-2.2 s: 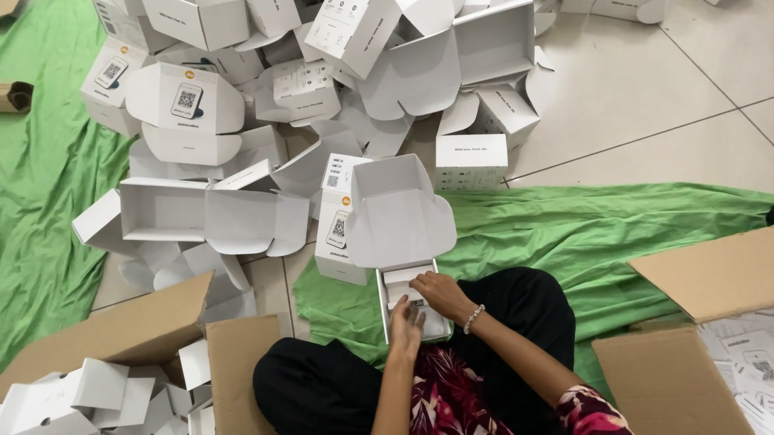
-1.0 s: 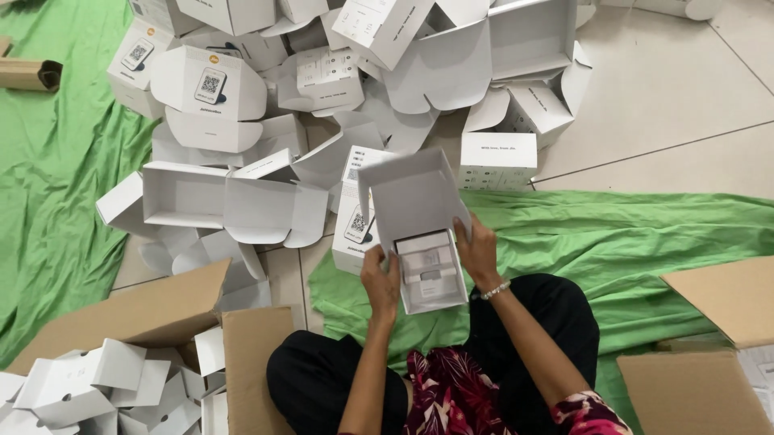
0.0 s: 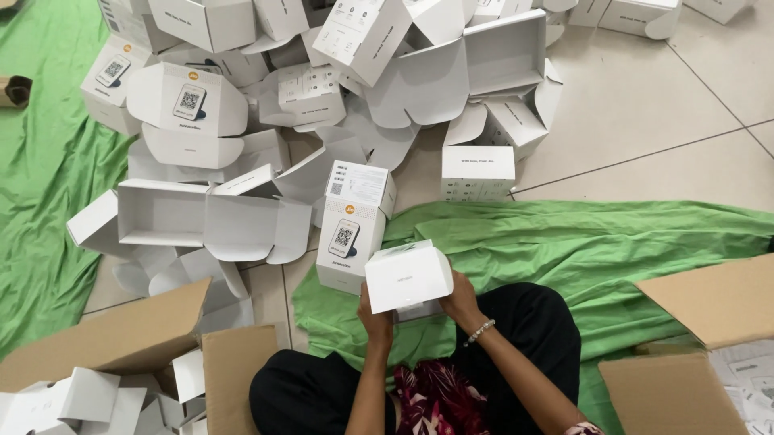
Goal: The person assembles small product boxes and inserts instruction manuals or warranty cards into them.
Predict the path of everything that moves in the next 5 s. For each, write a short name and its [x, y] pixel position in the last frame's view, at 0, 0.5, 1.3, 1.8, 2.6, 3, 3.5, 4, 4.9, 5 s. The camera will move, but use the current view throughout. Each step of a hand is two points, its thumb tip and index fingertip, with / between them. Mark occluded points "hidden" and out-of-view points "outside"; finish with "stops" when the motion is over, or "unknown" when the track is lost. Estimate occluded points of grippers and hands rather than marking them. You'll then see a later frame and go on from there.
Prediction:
white product box with hinged lid: [409, 280] [410, 286] [409, 290] [399, 277] [399, 258] stops
white cardboard insert with finger hole: hidden hidden hidden [186, 400] [186, 400] [186, 400] [115, 427] [335, 294] [415, 310] [416, 314]
left hand: [383, 289]/[377, 284] [390, 290]/[382, 286] [387, 295]/[381, 287] [366, 284]/[365, 282] [318, 323]/[295, 312] [179, 425]/[157, 422] outside/[81, 426] [311, 314]/[312, 303] [406, 341]/[381, 286] [401, 348]/[377, 281]
right hand: [438, 286]/[440, 277] [431, 294]/[438, 258] [436, 295]/[440, 271] [429, 267]/[436, 263] [433, 290]/[440, 272] [394, 366]/[393, 350] [396, 364]/[388, 349] [421, 320]/[425, 282] [441, 338]/[436, 279] [444, 338]/[435, 279]

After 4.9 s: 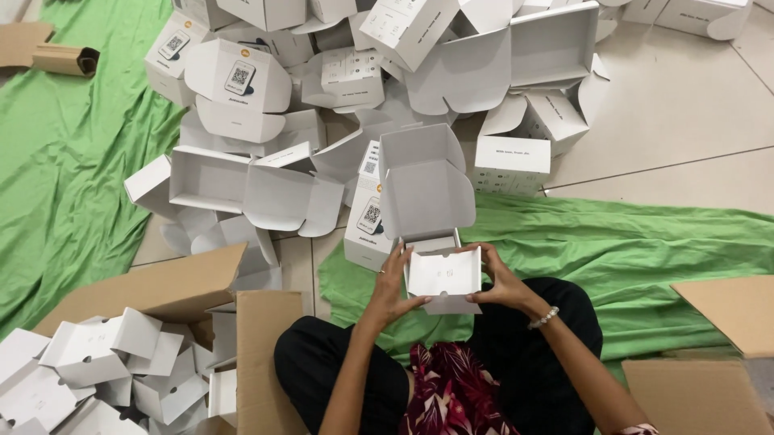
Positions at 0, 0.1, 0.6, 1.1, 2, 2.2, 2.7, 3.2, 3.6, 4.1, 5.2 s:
white product box with hinged lid: [428, 217] [428, 217] [428, 217] [435, 222] [438, 221] [438, 223] [439, 223] [442, 223] [444, 228] [443, 225] [438, 222]
white cardboard insert with finger hole: [444, 278] [444, 283] [447, 276] [441, 265] [443, 264] [441, 267] [441, 266] [445, 269] [444, 274] [441, 262] [439, 262]
left hand: [433, 305]/[413, 251] [428, 311]/[410, 248] [416, 302]/[411, 241] [412, 277]/[408, 241] [417, 289]/[408, 251] [417, 294]/[407, 254] [416, 296]/[406, 254] [419, 295]/[410, 254] [417, 303]/[409, 261] [420, 300]/[409, 262] [406, 226]/[397, 231]
right hand: [467, 303]/[466, 249] [470, 304]/[465, 250] [478, 293]/[466, 243] [464, 282]/[458, 228] [468, 277]/[462, 231] [467, 277]/[463, 230] [468, 278]/[463, 234] [469, 280]/[461, 235] [471, 288]/[461, 238] [471, 278]/[465, 244] [471, 209]/[483, 205]

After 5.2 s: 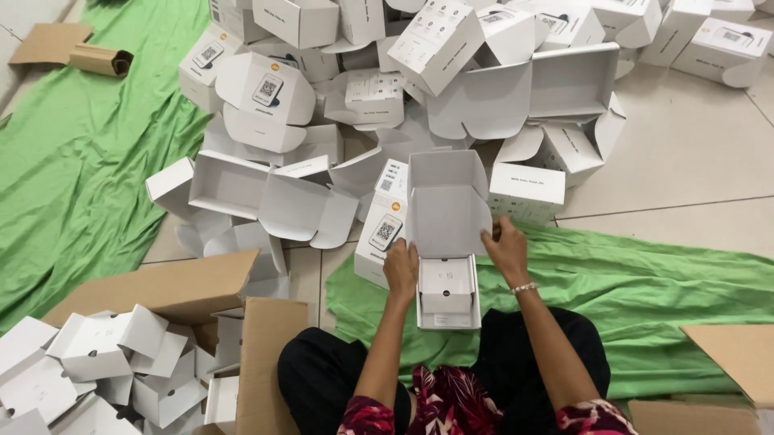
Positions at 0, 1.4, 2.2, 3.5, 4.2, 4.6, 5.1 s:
white product box with hinged lid: [447, 242] [448, 300] [468, 287] hidden hidden hidden hidden
white product box with hinged lid: [385, 226] [385, 226] [385, 226] [385, 226] [404, 223] [415, 221] [435, 215]
left hand: [415, 243]/[406, 247] [434, 286]/[415, 280] [447, 305]/[431, 286] [538, 287]/[545, 261] [399, 252]/[384, 238] [392, 235]/[377, 227] [406, 231]/[401, 199]
right hand: [481, 231]/[493, 227] [465, 286]/[482, 272] [488, 300]/[499, 277] [661, 177]/[656, 183] [457, 254]/[458, 250] [410, 242]/[431, 228] [465, 223]/[463, 211]

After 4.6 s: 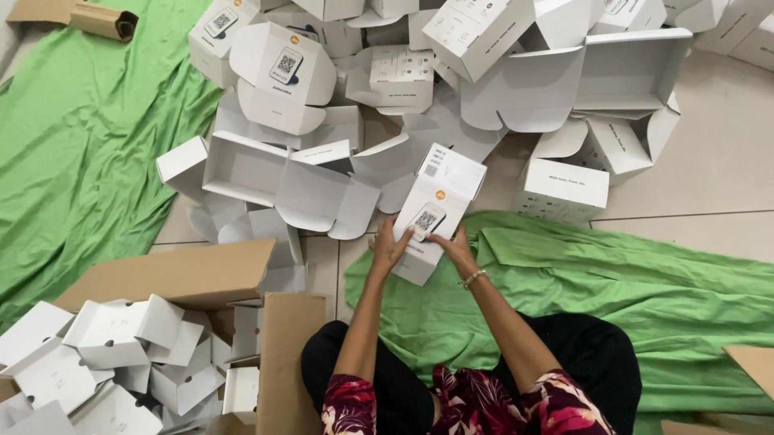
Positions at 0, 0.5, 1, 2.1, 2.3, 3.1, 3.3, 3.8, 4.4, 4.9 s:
white product box with hinged lid: [435, 211] [463, 217] [456, 260] [462, 280] [466, 285] stops
left hand: [412, 228]/[396, 217] [433, 237]/[427, 198] [447, 277]/[424, 236] [488, 316]/[491, 295] [562, 325]/[570, 303] outside outside outside/[768, 423] outside outside
right hand: [430, 236]/[453, 220] [497, 230]/[493, 212] [491, 269]/[501, 237] [624, 365]/[635, 338] outside outside outside outside outside outside

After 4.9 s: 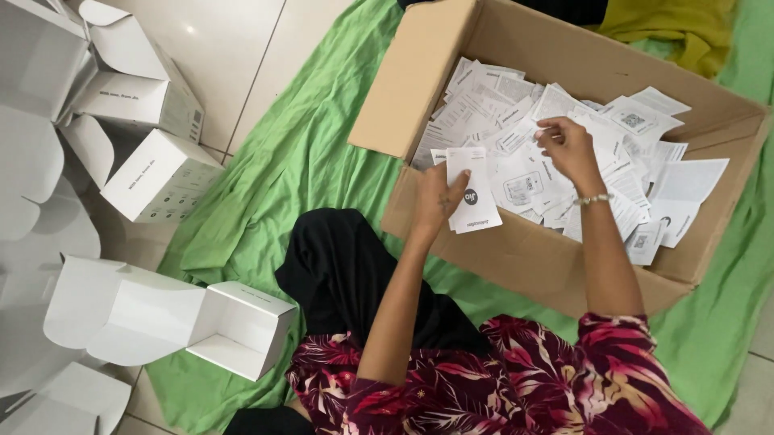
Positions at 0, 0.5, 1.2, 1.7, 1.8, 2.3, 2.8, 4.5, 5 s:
instruction manual with QR code: [443, 163] [453, 141] [318, 184] [222, 288] [219, 296] [203, 304] [215, 286] hidden hidden
white card with round Jio logo: [472, 191] [468, 183] [327, 219] [236, 302] [239, 305] [227, 336] [232, 306] hidden hidden
small plastic packet: hidden hidden hidden [519, 79] [459, 114] [275, 246] [262, 291] hidden hidden
left hand: [466, 171]/[457, 172] [478, 162]/[463, 168] [331, 200]/[337, 199] [237, 290]/[231, 287] [230, 301]/[235, 292] [214, 309]/[181, 324] [209, 300]/[226, 296] outside outside
right hand: [536, 134]/[536, 126] [540, 73]/[543, 79] [566, 60]/[573, 64] [523, 91]/[531, 84] [475, 112]/[487, 103] [275, 237]/[270, 237] [256, 295]/[253, 293] unknown

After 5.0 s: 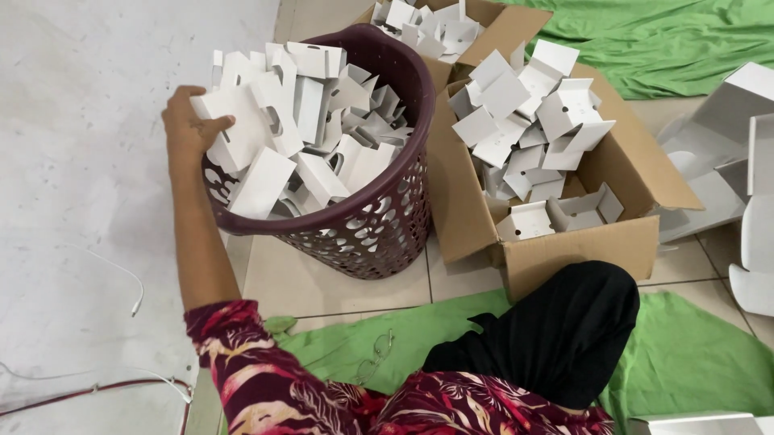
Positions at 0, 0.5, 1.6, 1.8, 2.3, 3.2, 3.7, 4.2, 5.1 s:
folded white cardboard divider: [232, 124] [492, 92] outside outside outside outside outside outside hidden
white cardboard insert with finger hole: [571, 112] [571, 112] [571, 112] [571, 112] [571, 112] [571, 112] [577, 116] outside outside
left hand: [233, 122]/[201, 91] [450, 65]/[455, 21] outside outside outside [603, 204]/[595, 177] [598, 148]/[599, 134] outside outside

